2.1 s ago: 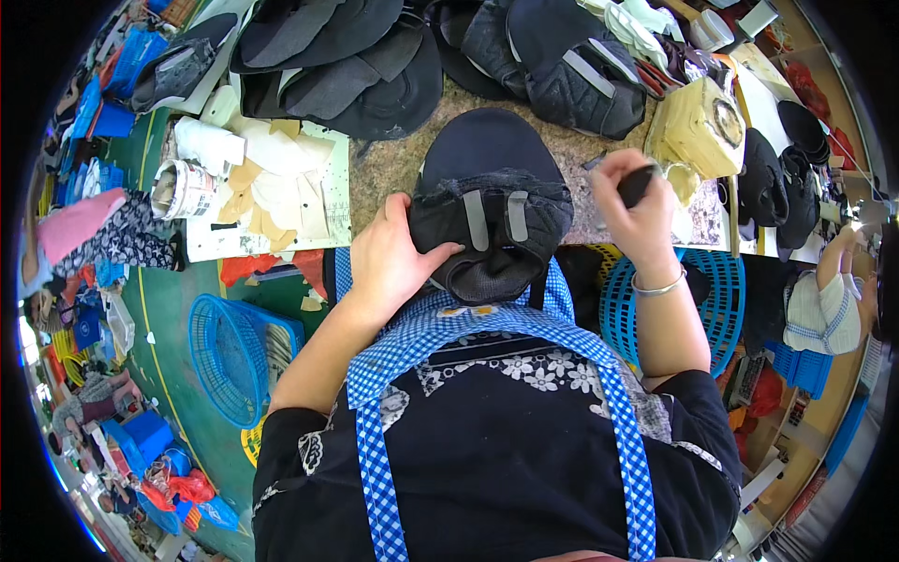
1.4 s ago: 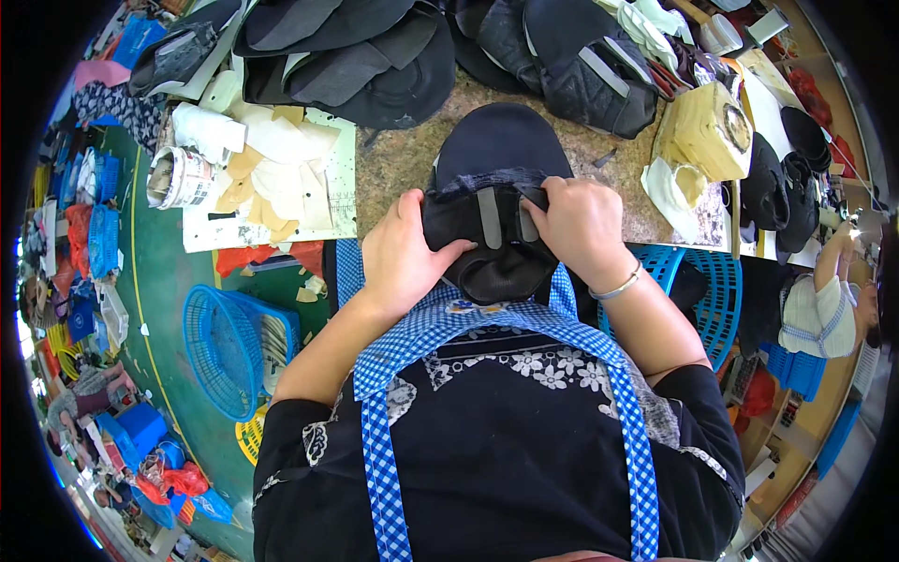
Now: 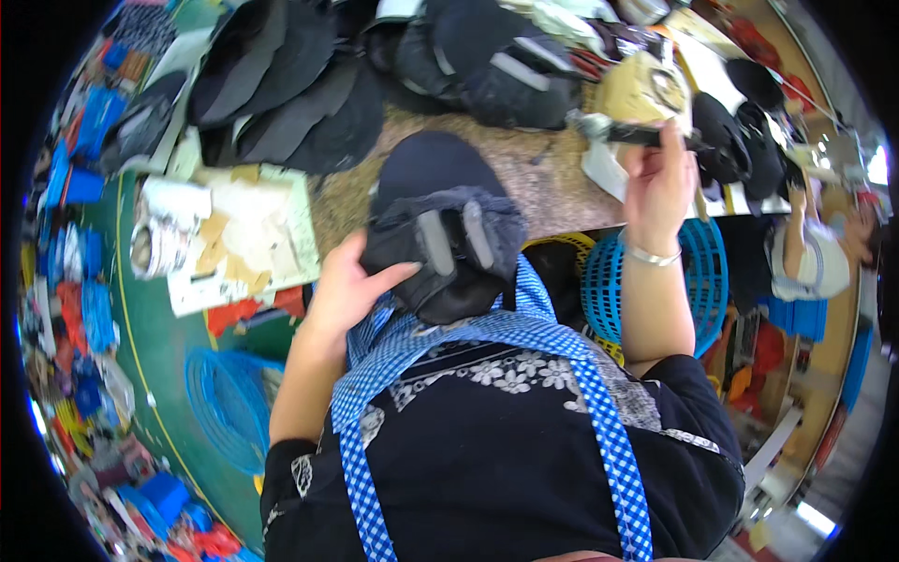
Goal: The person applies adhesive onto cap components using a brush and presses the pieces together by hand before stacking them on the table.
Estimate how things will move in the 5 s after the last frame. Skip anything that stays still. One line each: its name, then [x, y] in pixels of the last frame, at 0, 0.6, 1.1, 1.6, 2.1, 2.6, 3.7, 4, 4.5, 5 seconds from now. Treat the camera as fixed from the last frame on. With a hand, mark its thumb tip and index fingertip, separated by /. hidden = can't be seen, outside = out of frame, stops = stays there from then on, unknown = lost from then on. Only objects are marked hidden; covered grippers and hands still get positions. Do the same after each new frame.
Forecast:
black-handled glue brush: [635, 133] [647, 175] [500, 217] [607, 188] [659, 180] [564, 198] [662, 167] [626, 158] [550, 167] [607, 122]
black cap-like piece with grey strips: [442, 228] [386, 171] [412, 164] [447, 129] [428, 199] [423, 183] [401, 182] [440, 179] [429, 194] [365, 199]
left hand: [416, 265]/[400, 241] [361, 188]/[380, 163] [389, 166]/[422, 156] [459, 217]/[444, 128] [441, 222]/[443, 163] [414, 175]/[407, 130] [454, 235]/[444, 196] [415, 193]/[438, 157] [374, 172]/[419, 149] [351, 234]/[341, 198]
right hand: [673, 124]/[649, 125] [660, 149]/[654, 153] [502, 202]/[496, 199] [621, 178]/[613, 182] [675, 155]/[668, 159] [545, 219]/[566, 191] [668, 151]/[665, 162] [674, 154]/[652, 149] [510, 182]/[522, 167] [644, 112]/[617, 116]

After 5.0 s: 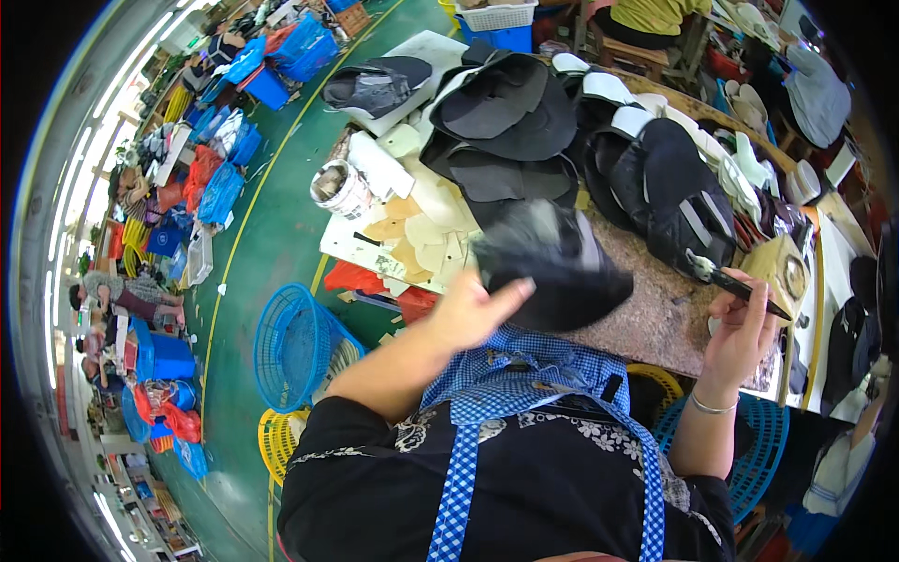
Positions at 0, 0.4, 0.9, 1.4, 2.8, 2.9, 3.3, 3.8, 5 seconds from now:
black-handled glue brush: [737, 287] [711, 304] [708, 307] [770, 340] [659, 312] [622, 340] [773, 334] [720, 330] [766, 331]
black cap-like piece with grey strips: [551, 267] [374, 64] [378, 93] stops
black cap-like piece with grey strips: [503, 107] [503, 107] [513, 107] [587, 266] [569, 321] [568, 320] [570, 331] [572, 271] [571, 260]
left hand: [534, 287]/[536, 257] [368, 87]/[361, 80] [469, 104]/[434, 84] [528, 307]/[541, 304] [503, 341]/[507, 332] [502, 340]/[508, 330] [515, 323]/[526, 313] [553, 288]/[572, 285] [568, 334]/[575, 306]
right hand: [765, 287]/[746, 285] [735, 298]/[726, 294] [732, 302]/[725, 299] [772, 328]/[771, 334] [647, 309]/[650, 316] [627, 334]/[628, 336] [776, 319]/[776, 328] [731, 323]/[725, 323] [757, 319]/[758, 328]

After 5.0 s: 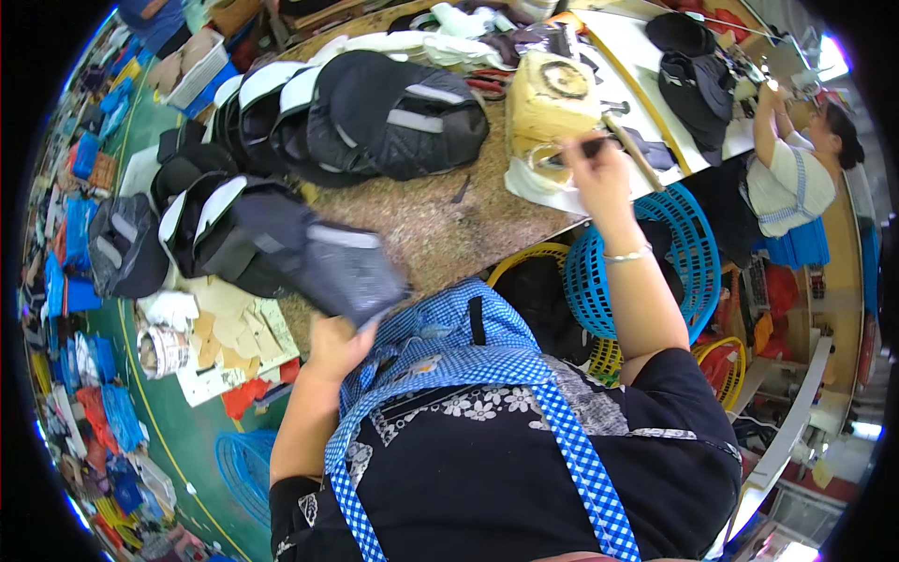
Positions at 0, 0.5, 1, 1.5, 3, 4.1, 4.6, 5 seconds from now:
black-handled glue brush: [579, 150] [486, 200] [438, 300] [577, 162] [456, 181] [593, 140] [597, 137] [353, 254]
black cap-like piece with grey strips: [323, 260] [355, 315] [350, 295] [343, 283] [330, 307] [169, 320] stops
black cap-like piece with grey strips: [232, 239] [232, 239] [232, 239] [232, 239] [232, 239] [237, 216] [368, 281] [384, 293]
left hand: [384, 314]/[369, 287] [371, 302]/[381, 289] [330, 263]/[342, 245] [399, 311]/[365, 258] [314, 345]/[285, 297] [218, 274]/[206, 239] [341, 359]/[349, 333] [349, 342]/[363, 331]
right hand: [559, 147]/[569, 153] [502, 176]/[496, 176] [436, 315]/[436, 304] [567, 153]/[567, 162] [475, 155]/[463, 166] [591, 133]/[596, 139] [591, 127]/[606, 130] [352, 254]/[357, 243]

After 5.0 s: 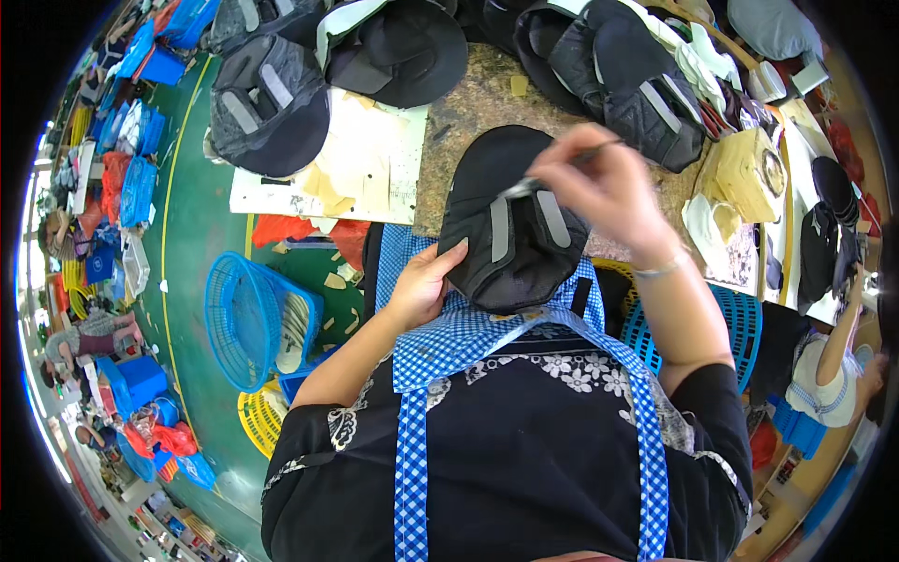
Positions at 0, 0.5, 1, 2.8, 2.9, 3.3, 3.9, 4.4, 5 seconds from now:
black-handled glue brush: [559, 169] [633, 169] [588, 175] [577, 168] [591, 167] [680, 188] [760, 245] [585, 199] [610, 254]
black cap-like piece with grey strips: [514, 218] [519, 221] [522, 223] [511, 221] [512, 221] [519, 221] [503, 206] [506, 165] [522, 157]
left hand: [461, 241]/[475, 239] [456, 238]/[437, 226] [460, 228]/[458, 214] [463, 237]/[461, 143] [461, 237]/[460, 144] [432, 253]/[422, 198] [473, 220]/[491, 192] [494, 210]/[514, 189] [503, 176]/[526, 161]
right hand: [562, 169]/[567, 162] [601, 158]/[609, 156] [582, 178]/[596, 171] [558, 186]/[571, 160] [571, 185]/[587, 161] [666, 181]/[682, 184] [769, 223]/[764, 229] [567, 216]/[586, 198] [612, 241]/[616, 241]

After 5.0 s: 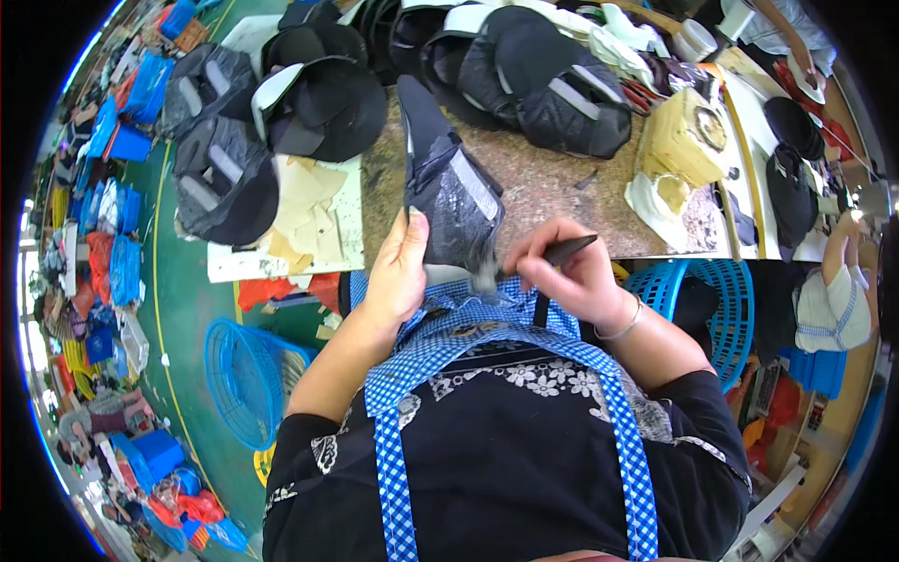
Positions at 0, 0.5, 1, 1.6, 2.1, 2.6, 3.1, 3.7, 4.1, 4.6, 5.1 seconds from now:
black-handled glue brush: [541, 259] [692, 189] [550, 176] [648, 180] [704, 209] [561, 185] [554, 210] [577, 203] [714, 203] [718, 210] [441, 147]
black cap-like piece with grey strips: [449, 185] [414, 191] [450, 226] [442, 204] [458, 177] [457, 200] [394, 205] [272, 183] stops
black cap-like piece with grey strips: [320, 108] [320, 108] [320, 108] [320, 108] [320, 108] [320, 108] [320, 108] [337, 108] [303, 49] [446, 213] [454, 226]
left hand: [423, 211]/[448, 189] [435, 217]/[446, 193] [457, 210]/[471, 193] [452, 194]/[457, 170] [432, 214]/[451, 192] [408, 189]/[442, 163] [321, 186]/[355, 159] [296, 90]/[276, 60] [291, 75]/[259, 17] [376, 264]/[355, 231] [431, 244]/[401, 223]
right hand: [539, 246]/[544, 244] [686, 177]/[693, 186] [558, 189]/[567, 179] [653, 182]/[657, 183] [714, 182]/[707, 192] [530, 221]/[549, 194] [538, 218]/[551, 214] [580, 184]/[584, 186] [723, 193]/[718, 197] [719, 184]/[717, 190] [415, 173]/[448, 152]

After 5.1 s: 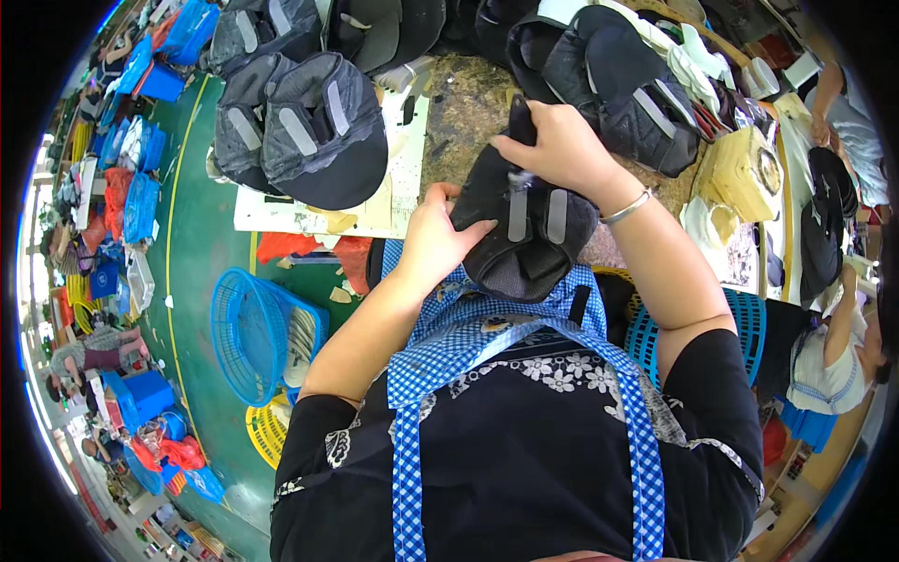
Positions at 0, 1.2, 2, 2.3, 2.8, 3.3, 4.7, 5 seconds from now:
black-handled glue brush: [521, 129] [595, 223] [731, 243] [635, 186] [637, 245] [752, 230] [639, 255] [747, 226]
black cap-like piece with grey strips: [524, 211] [521, 218] [537, 186] [546, 191] [561, 190] [566, 191] [532, 178] [510, 182]
left hand: [488, 224]/[459, 197] [487, 212]/[492, 187] [518, 203]/[536, 203] [525, 199]/[546, 198] [544, 183]/[560, 192] [550, 250]/[569, 218] [527, 157]/[534, 150] [534, 244]/[509, 154]
right hand: [491, 149]/[526, 136] [585, 227]/[588, 221] [740, 225]/[736, 228] [606, 209]/[611, 201] [615, 248]/[620, 245] [748, 219]/[745, 224] [643, 241]/[646, 241] [740, 211]/[740, 221]

